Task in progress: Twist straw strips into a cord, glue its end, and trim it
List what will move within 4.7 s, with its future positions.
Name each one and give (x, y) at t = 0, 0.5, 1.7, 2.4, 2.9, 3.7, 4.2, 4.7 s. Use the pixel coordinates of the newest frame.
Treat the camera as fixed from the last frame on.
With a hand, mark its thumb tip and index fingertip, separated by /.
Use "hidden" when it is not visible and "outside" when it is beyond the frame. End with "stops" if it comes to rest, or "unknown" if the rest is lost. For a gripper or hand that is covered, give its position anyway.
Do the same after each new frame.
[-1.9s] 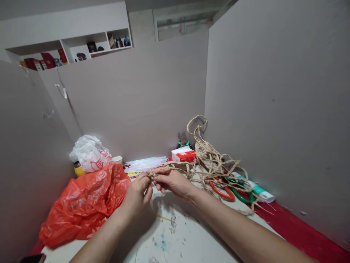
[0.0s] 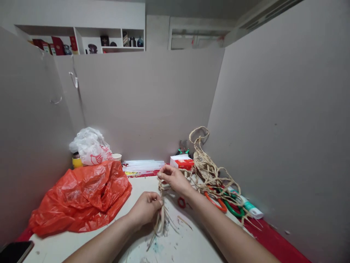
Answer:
braided straw cord with loose strands: (161, 196) (147, 191) (147, 190) (148, 191) (148, 191) (146, 190) (148, 190) (149, 192)
left hand: (164, 203)/(161, 207) (149, 188)/(147, 194) (150, 190)/(146, 193) (151, 190)/(148, 192) (151, 191)/(148, 194) (149, 192)/(147, 192) (151, 194)/(150, 193) (148, 197)/(149, 199)
right hand: (156, 175)/(161, 175) (142, 174)/(143, 173) (150, 193)/(149, 198) (152, 191)/(153, 196) (152, 193)/(150, 201) (147, 189)/(148, 197) (148, 189)/(153, 198) (151, 195)/(152, 201)

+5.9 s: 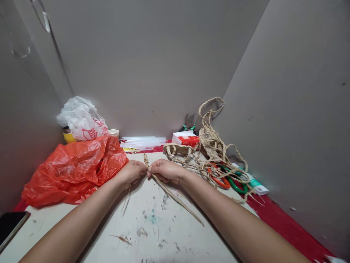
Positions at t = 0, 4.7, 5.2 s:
wide flat straw husk: hidden (86, 170) (140, 176)
right hand: (149, 171)/(149, 177) (92, 171)/(100, 169) (147, 176)/(153, 173)

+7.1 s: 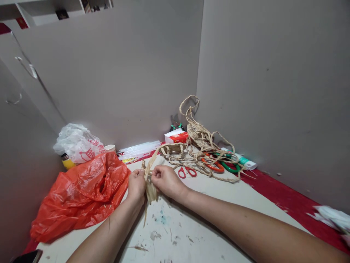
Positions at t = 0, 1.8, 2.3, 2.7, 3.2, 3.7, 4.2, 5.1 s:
wide flat straw husk: (150, 183) (94, 184) stops
right hand: (154, 179)/(155, 179) (119, 162)/(116, 148) (169, 148)/(152, 150) (166, 167)/(157, 150) (176, 154)/(177, 154) (149, 172)/(159, 172) (154, 159)/(160, 167) (155, 173)/(157, 174)

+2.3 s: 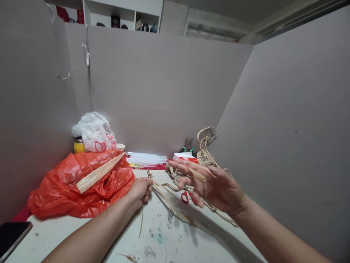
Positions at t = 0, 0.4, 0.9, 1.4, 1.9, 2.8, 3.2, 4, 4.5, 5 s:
left hand: (154, 181)/(151, 184) (155, 181)/(151, 183) (155, 182)/(150, 184) (156, 181)/(152, 183) (158, 181)/(155, 185) (157, 182)/(155, 185) (157, 183)/(156, 188) (157, 183)/(157, 187) (159, 184)/(156, 188) (156, 182)/(154, 181)
right hand: (200, 167)/(177, 163) (188, 184)/(177, 165) (191, 175)/(189, 174) (158, 182)/(168, 186) (167, 171)/(170, 181) (162, 185)/(164, 186) (160, 183)/(161, 185) (165, 184)/(165, 190) (157, 190)/(156, 195) (156, 177)/(157, 185)

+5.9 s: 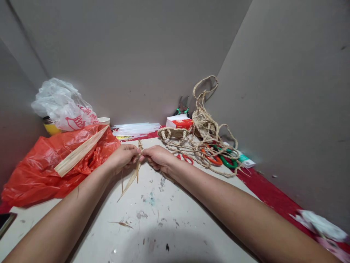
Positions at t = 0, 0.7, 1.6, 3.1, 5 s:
right hand: (140, 152)/(142, 158) (143, 155)/(145, 157) (147, 159)/(150, 163) (143, 156)/(149, 160) (147, 163)/(148, 168)

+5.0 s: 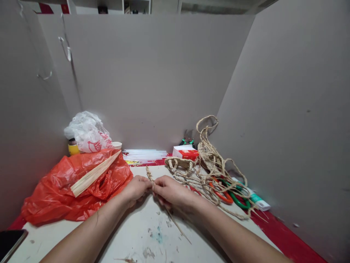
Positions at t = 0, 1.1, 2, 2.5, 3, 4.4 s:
right hand: (156, 191)/(157, 197) (153, 188)/(156, 195) (152, 185)/(154, 189) (156, 191)/(159, 196) (156, 200)/(158, 206) (149, 188)/(156, 191)

